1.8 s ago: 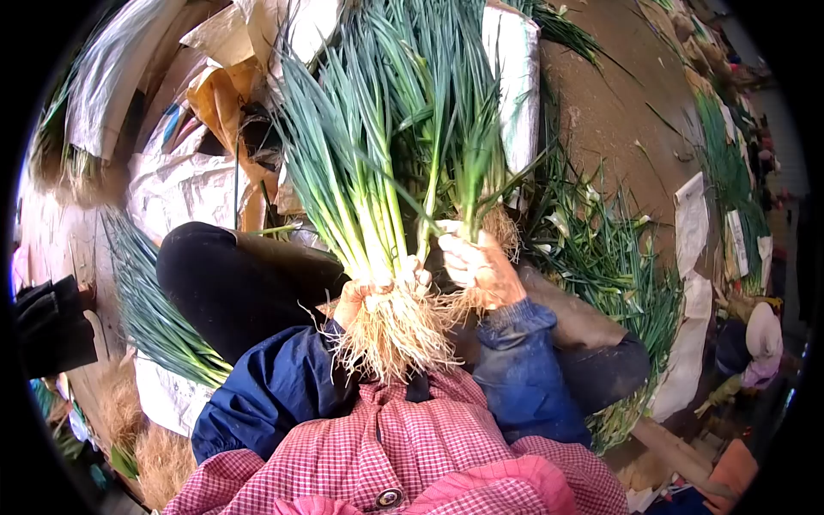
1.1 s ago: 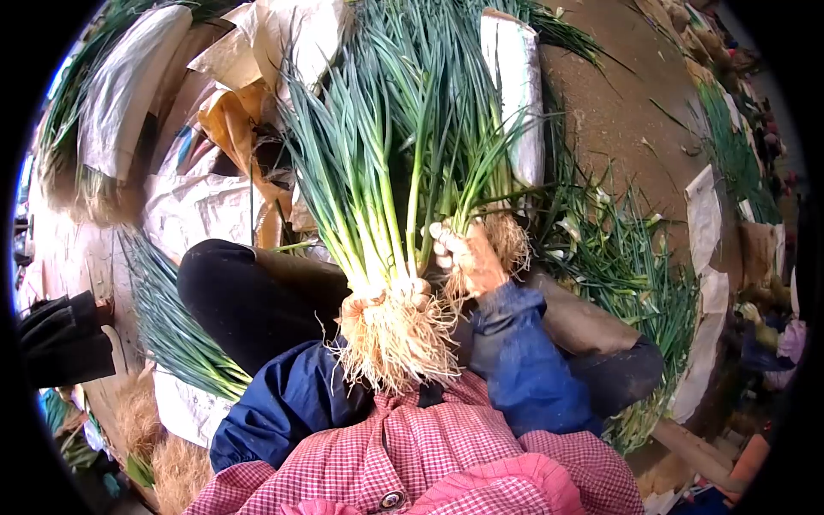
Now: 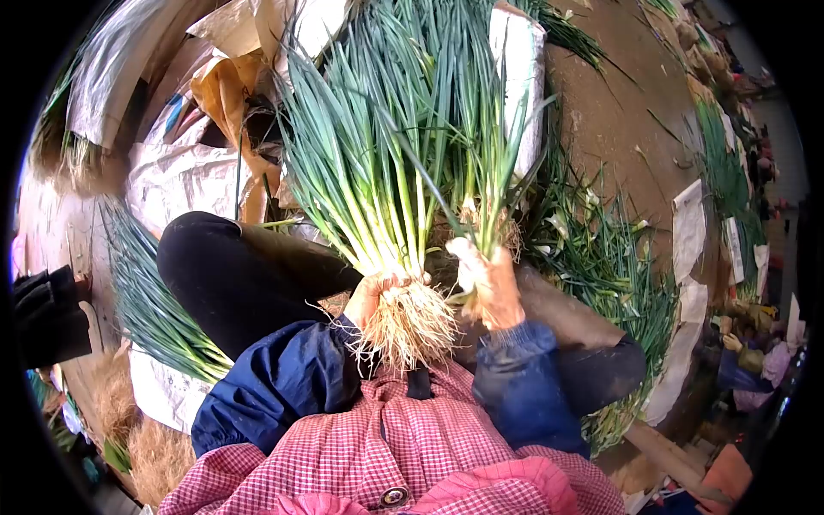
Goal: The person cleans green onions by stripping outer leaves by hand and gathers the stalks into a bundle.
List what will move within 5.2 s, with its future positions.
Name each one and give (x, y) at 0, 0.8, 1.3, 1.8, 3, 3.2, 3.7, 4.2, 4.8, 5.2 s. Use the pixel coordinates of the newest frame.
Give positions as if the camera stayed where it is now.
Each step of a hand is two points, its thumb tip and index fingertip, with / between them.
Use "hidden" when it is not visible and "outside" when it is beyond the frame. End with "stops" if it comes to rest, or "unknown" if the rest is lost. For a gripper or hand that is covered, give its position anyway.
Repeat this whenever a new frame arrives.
large bundle of cleaned green onions: (381, 216) (380, 206) (383, 210) (380, 213) (412, 183) (429, 179) (407, 177) (429, 175) (392, 204) (383, 204)
handful of stripped onion leaves: (489, 206) (469, 185) (506, 200) (460, 173) (480, 204) (503, 176) (484, 160) (530, 218) hidden hidden
left hand: (396, 278)/(416, 277) (392, 276)/(419, 255) (390, 272)/(425, 255) (385, 277)/(420, 262) (397, 274)/(433, 252) (406, 276)/(444, 261) (395, 269)/(434, 253) (416, 277)/(449, 262) (386, 284)/(431, 266) (388, 282)/(422, 266)
right hand: (462, 244)/(457, 254) (464, 199)/(454, 208) (486, 222)/(477, 224) (443, 203)/(429, 201) (473, 260)/(458, 266) (469, 201)/(457, 212) (447, 187)/(440, 204) (518, 249)/(497, 253) (501, 247)/(502, 224) (672, 256)/(660, 227)

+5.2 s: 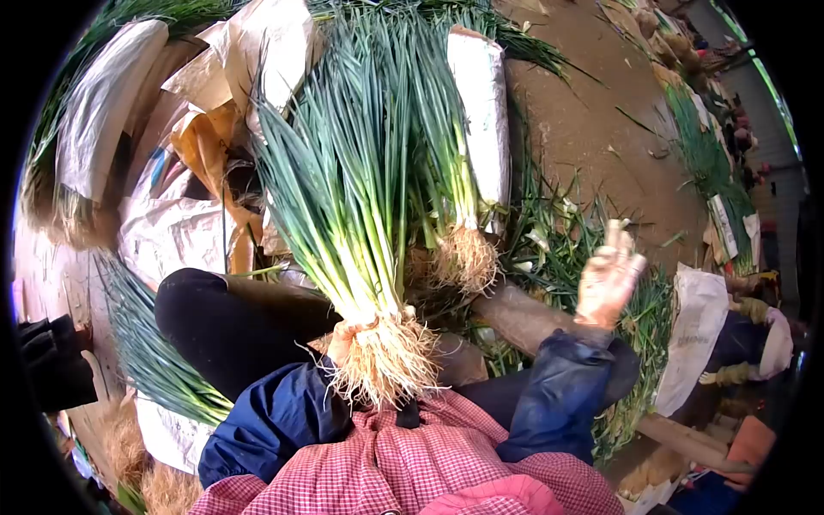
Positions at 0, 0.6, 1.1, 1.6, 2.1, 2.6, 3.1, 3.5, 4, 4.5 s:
large bundle of cleaned green onions: (354, 247) (356, 246) (356, 249) (356, 250) (355, 251) (353, 246) (352, 235) (360, 244) (371, 245) (361, 243)
handful of stripped onion leaves: hidden hidden hidden hidden (461, 217) (475, 228) (457, 163) (447, 222) (456, 205) (439, 243)
left hand: (367, 319)/(398, 301) (358, 316)/(385, 300) (366, 318)/(395, 300) (362, 316)/(399, 294) (362, 319)/(394, 290) (361, 315)/(396, 281) (372, 309)/(402, 267) (373, 310)/(402, 293) (372, 316)/(404, 303) (359, 314)/(392, 299)
right hand: (647, 253)/(632, 226) (417, 246)/(424, 248) (424, 263)/(421, 263) (425, 249)/(424, 248) (443, 243)/(437, 251) (471, 246)/(457, 254) (458, 198)/(461, 197) (445, 255)/(440, 261) (425, 243)/(425, 241) (432, 276)/(425, 273)

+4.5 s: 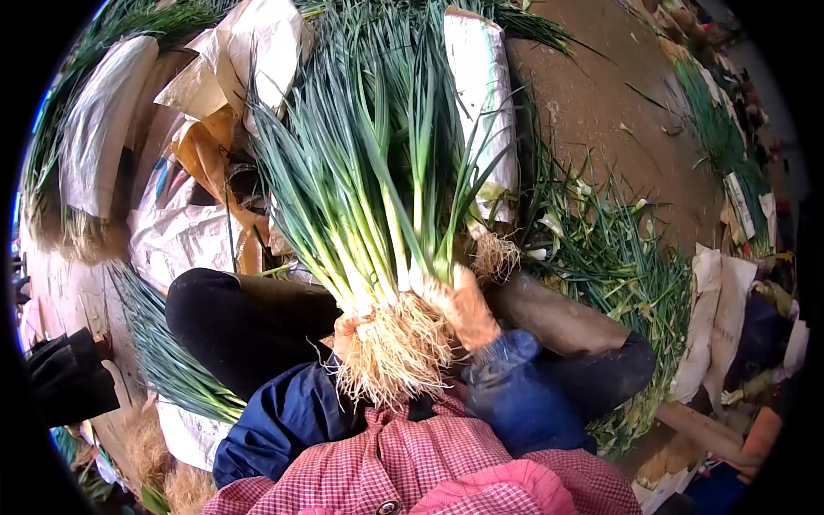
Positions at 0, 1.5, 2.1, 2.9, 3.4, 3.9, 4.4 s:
large bundle of cleaned green onions: (360, 242) (352, 246) (260, 295) hidden (127, 432) (176, 375) (176, 375)
handful of stripped onion leaves: (440, 238) (613, 254) hidden hidden hidden hidden hidden
left hand: (361, 315)/(395, 298) (362, 315)/(399, 293) (269, 353)/(314, 316) (109, 468)/(90, 415) (242, 458)/(236, 449) (236, 427)/(227, 418) (428, 324)/(431, 307)
right hand: (433, 274)/(428, 270) (612, 320)/(612, 306) (447, 337)/(439, 328) (433, 285)/(421, 271) (456, 296)/(459, 297) (465, 228)/(481, 221) (431, 295)/(427, 290)

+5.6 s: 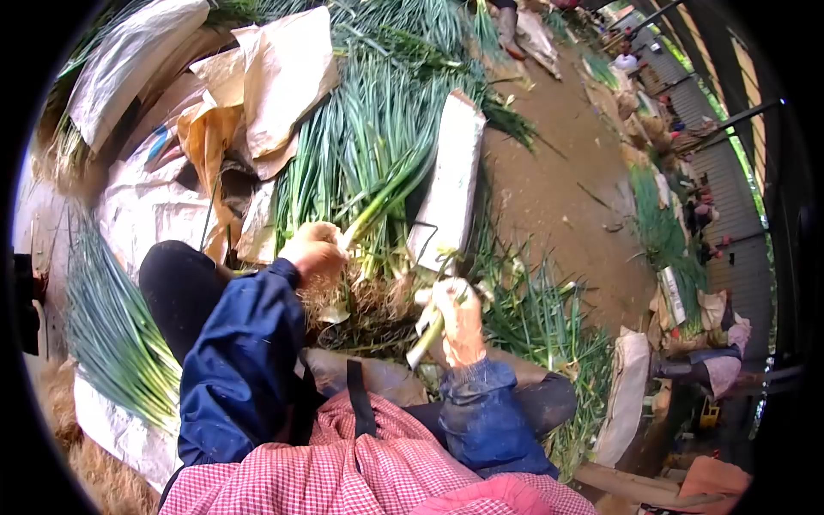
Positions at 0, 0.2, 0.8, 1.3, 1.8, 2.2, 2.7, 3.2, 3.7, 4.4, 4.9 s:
small bundle of green onions: (367, 216) (328, 158) (375, 259) (385, 259) (379, 262) (393, 270) (322, 176) (286, 177) (300, 164) (311, 166) (317, 271)
white woven sack: (449, 180) (449, 180) (449, 180) (449, 180) (449, 180) (449, 180) (449, 180) (493, 203) (500, 259) stops
left hand: (342, 253)/(341, 245) (289, 186)/(303, 191) (361, 325)/(373, 328) (370, 310)/(378, 311) (378, 323)/(381, 316) (390, 340)/(388, 322) (327, 228)/(324, 216) (284, 213)/(281, 205) (304, 190)/(303, 200) (312, 184)/(298, 194) (355, 318)/(353, 314)
right hand: (440, 293)/(438, 290) (417, 340)/(404, 327) (382, 283)/(369, 287) (533, 331)/(519, 309) (422, 290)/(413, 290) (394, 311)/(394, 309) (423, 244)/(417, 222) (475, 242)/(503, 234) (464, 246)/(457, 250) (410, 255)/(417, 249) (349, 292)/(349, 296)

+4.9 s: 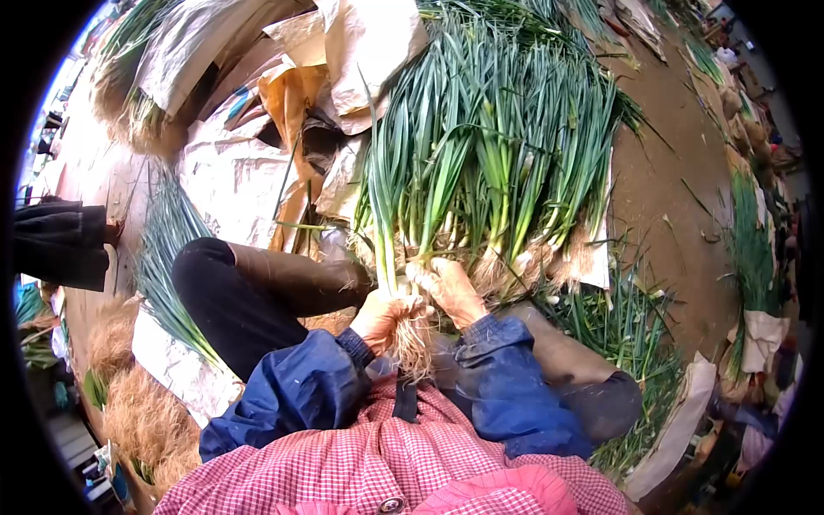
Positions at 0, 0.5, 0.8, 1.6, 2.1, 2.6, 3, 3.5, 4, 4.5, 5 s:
small bundle of green onions: (384, 238) (395, 214) (415, 241) (421, 240) (424, 234) (415, 234) (431, 243) (423, 238) (415, 233) (412, 235) (407, 246)
left hand: (416, 293)/(417, 288) (416, 281)/(417, 280) (436, 309)/(438, 294) (440, 303)/(436, 287) (434, 290)/(434, 287) (434, 288)/(432, 284) (439, 311)/(446, 300) (438, 299)/(440, 289) (425, 281)/(427, 272) (418, 285)/(427, 290) (407, 296)/(422, 303)
right hand: (417, 264)/(418, 267) (529, 299)/(517, 289) (444, 272)/(443, 265) (444, 261)/(446, 267) (466, 258)/(468, 256) (479, 365)/(477, 370) (452, 306)/(450, 300) (500, 240)/(503, 237) (478, 286)/(470, 283) (485, 270)/(469, 266) (445, 255)/(432, 252)

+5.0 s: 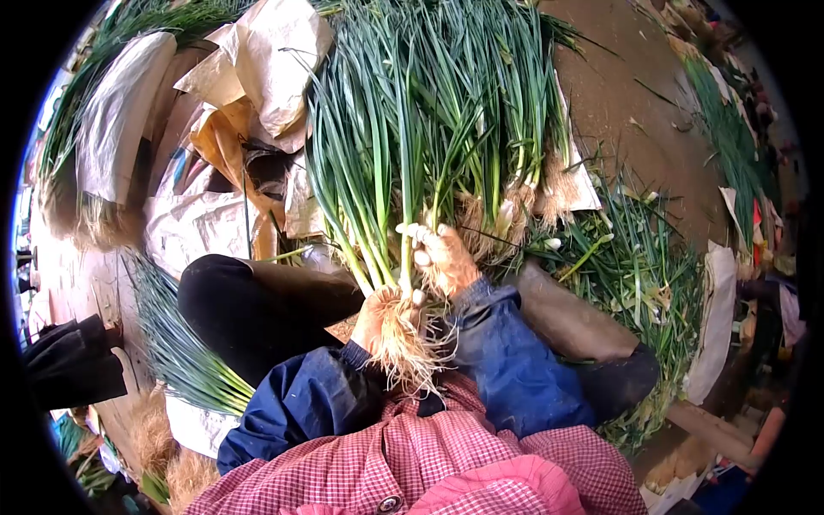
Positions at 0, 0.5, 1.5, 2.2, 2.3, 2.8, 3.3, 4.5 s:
small bundle of green onions: (377, 238) (384, 241) (274, 205) (310, 159) (316, 161) (376, 118) (366, 131) (372, 231)
bunch of untrimmed green onions: hidden hidden (354, 164) (360, 142) (357, 145) (418, 100) (449, 135) (449, 135)
left hand: (396, 288)/(414, 289) (412, 302)/(416, 287) (316, 253)/(326, 235) (337, 198)/(335, 196) (341, 195)/(340, 194) (398, 156)/(395, 158) (385, 182)/(374, 183) (401, 291)/(398, 277)
right hand: (419, 232)/(406, 234) (464, 265)/(466, 259) (472, 243)/(467, 228) (374, 188)/(402, 173) (369, 184)/(390, 172) (430, 156)/(438, 145) (473, 175)/(480, 167) (423, 217)/(421, 211)

